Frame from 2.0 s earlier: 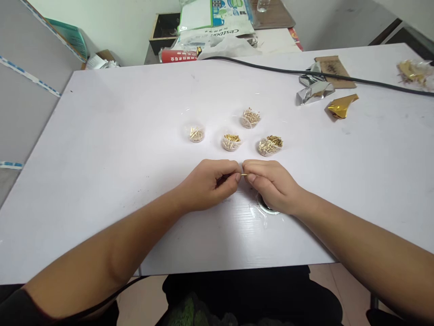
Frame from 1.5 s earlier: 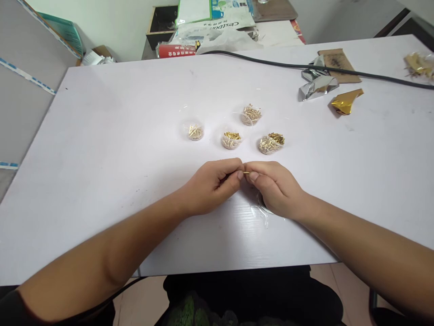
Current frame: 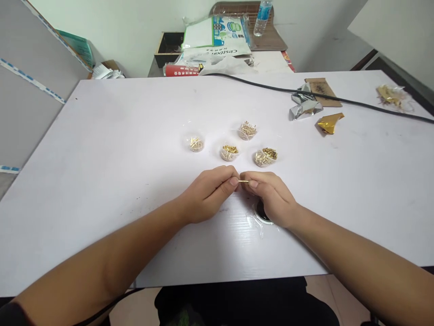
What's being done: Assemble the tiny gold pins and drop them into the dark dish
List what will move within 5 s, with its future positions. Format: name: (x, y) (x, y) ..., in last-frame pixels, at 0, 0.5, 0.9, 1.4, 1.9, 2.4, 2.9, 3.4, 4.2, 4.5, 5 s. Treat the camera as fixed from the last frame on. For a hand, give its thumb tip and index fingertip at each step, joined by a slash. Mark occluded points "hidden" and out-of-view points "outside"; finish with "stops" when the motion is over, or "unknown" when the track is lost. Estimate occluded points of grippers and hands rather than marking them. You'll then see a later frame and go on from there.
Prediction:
tiny gold pin: (243, 181) (242, 182) (241, 181) (241, 179) (241, 179) (241, 180) (239, 178) (201, 134) hidden hidden hidden
left hand: (238, 178)/(233, 193) (237, 179)/(228, 193) (235, 177)/(225, 192) (236, 177)/(232, 186) (238, 178)/(232, 189) (238, 181)/(235, 192) (239, 178)/(239, 193) (195, 141)/(196, 149) (251, 107)/(251, 113) (251, 121)/(252, 124) (248, 125)/(251, 129)
right hand: (247, 180)/(256, 196) (246, 179)/(253, 198) (247, 180)/(249, 198) (246, 178)/(249, 199) (245, 179)/(248, 199) (243, 179)/(249, 198) (241, 176)/(245, 197) (247, 175)/(238, 191) (244, 182)/(237, 197) (256, 179)/(254, 195) (297, 142)/(290, 150)

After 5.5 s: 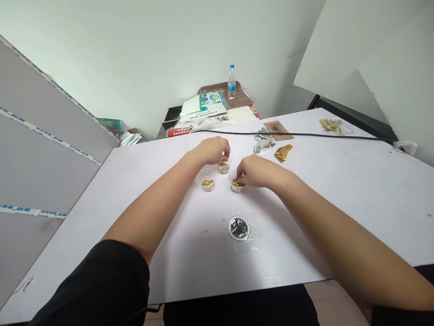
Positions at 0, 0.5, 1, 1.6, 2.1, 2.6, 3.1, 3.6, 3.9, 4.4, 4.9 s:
left hand: (224, 158)/(225, 160) (206, 206)/(211, 208) (218, 238)/(221, 241) (204, 202)/(207, 202) (213, 207)/(211, 208) (213, 208)/(212, 213) (212, 208)/(211, 213) (212, 208)/(211, 213) (212, 210)/(210, 215) stops
right hand: (245, 180)/(241, 183) (233, 181)/(230, 177) (234, 178)/(231, 181) (215, 203)/(212, 207) (218, 204)/(219, 210) (219, 204)/(219, 209) (219, 205)/(218, 209) (218, 206)/(217, 210) (220, 204)/(216, 210) (226, 205)/(217, 212) (226, 205)/(216, 211)

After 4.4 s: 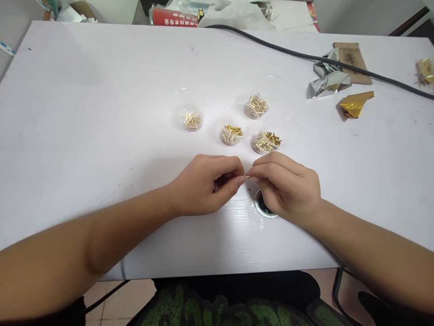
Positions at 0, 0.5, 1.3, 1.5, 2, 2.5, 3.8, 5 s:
left hand: (241, 180)/(235, 187) (238, 179)/(235, 188) (236, 178)/(233, 190) (233, 177)/(231, 191) (239, 175)/(235, 182) (236, 173)/(233, 184) (249, 171)/(241, 191) (248, 168)/(236, 186)
right hand: (262, 174)/(251, 184) (262, 173)/(249, 181) (264, 174)/(250, 183) (266, 175)/(251, 185) (251, 173)/(246, 181) (252, 173)/(248, 178) (257, 169)/(251, 194) (256, 166)/(258, 192)

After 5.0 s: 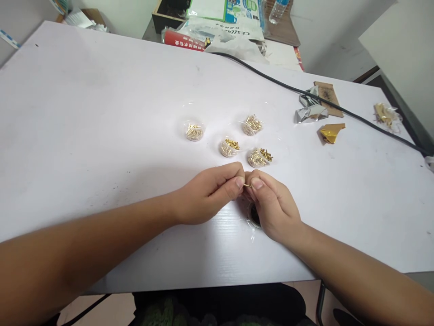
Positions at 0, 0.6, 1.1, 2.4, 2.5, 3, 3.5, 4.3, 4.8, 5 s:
small clear cup of gold pins: (259, 158) (259, 158) (259, 158) (259, 158) (259, 158) (259, 158) (262, 153) (251, 161) (255, 164) (257, 166)
left hand: (246, 179)/(234, 195) (245, 180)/(232, 195) (245, 182)/(233, 195) (238, 181)/(229, 193) (237, 181)/(228, 194) (236, 183)/(226, 194) (234, 184)/(228, 193) (270, 105)/(259, 112) (270, 145)/(264, 157) (259, 155)/(253, 162)
right hand: (253, 178)/(253, 202) (253, 177)/(253, 199) (252, 175)/(254, 198) (276, 180)/(269, 190) (285, 175)/(281, 182) (283, 150)/(284, 143) (281, 142)/(279, 138) (254, 172)/(264, 154) (254, 175)/(274, 152) (255, 179)/(278, 149)

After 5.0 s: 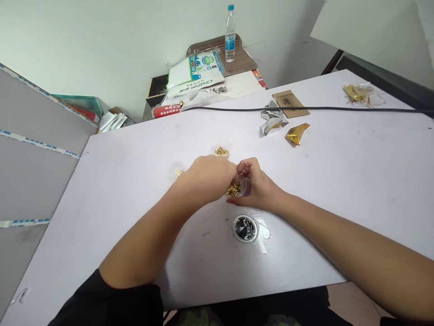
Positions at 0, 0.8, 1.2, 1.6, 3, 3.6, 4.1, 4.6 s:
small clear cup of gold pins: (235, 187) (239, 190) (241, 190) (240, 188) (236, 191) (233, 189) (230, 171) (230, 172)
left hand: (226, 182)/(224, 188) (224, 189)/(229, 193) (225, 188)/(228, 194) (231, 185)/(227, 196) (236, 177)/(238, 177) (203, 179)/(207, 177) (206, 174)/(209, 176) (203, 175)/(208, 178)
right hand: (229, 201)/(238, 173) (231, 202)/(232, 169) (231, 202)/(230, 170) (233, 199)/(228, 169) (250, 177)/(248, 182) (240, 189)/(240, 196) (240, 178)/(237, 183) (244, 178)/(242, 184)

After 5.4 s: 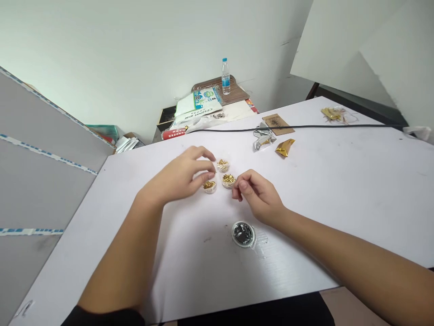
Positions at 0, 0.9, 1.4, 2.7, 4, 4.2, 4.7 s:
left hand: (214, 175)/(214, 181) (220, 201)/(224, 196) (215, 197)/(212, 200) (220, 201)/(219, 198) (219, 199)/(218, 206) (219, 199)/(218, 205) (217, 201)/(215, 209)
right hand: (239, 182)/(238, 190) (222, 197)/(225, 201) (222, 194)/(226, 196) (227, 200)/(223, 199) (225, 203)/(223, 197) (225, 204)/(222, 199) (226, 205)/(220, 203)

